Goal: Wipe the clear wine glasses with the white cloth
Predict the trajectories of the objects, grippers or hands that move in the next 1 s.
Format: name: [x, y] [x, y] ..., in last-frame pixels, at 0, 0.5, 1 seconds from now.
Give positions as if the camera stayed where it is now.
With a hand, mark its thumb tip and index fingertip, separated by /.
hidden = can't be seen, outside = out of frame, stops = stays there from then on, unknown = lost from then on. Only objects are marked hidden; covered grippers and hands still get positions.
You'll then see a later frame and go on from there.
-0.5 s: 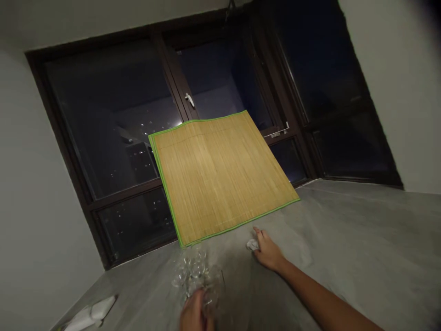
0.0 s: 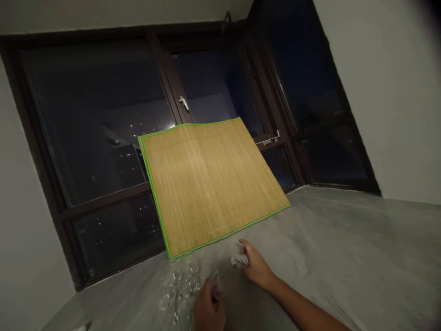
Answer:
white cloth: [239, 261] [238, 265] [230, 261]
clear wine glass: [217, 282] [220, 272] [227, 276]
right hand: [246, 264]/[239, 241] [241, 273]/[231, 247] [238, 272]/[227, 249]

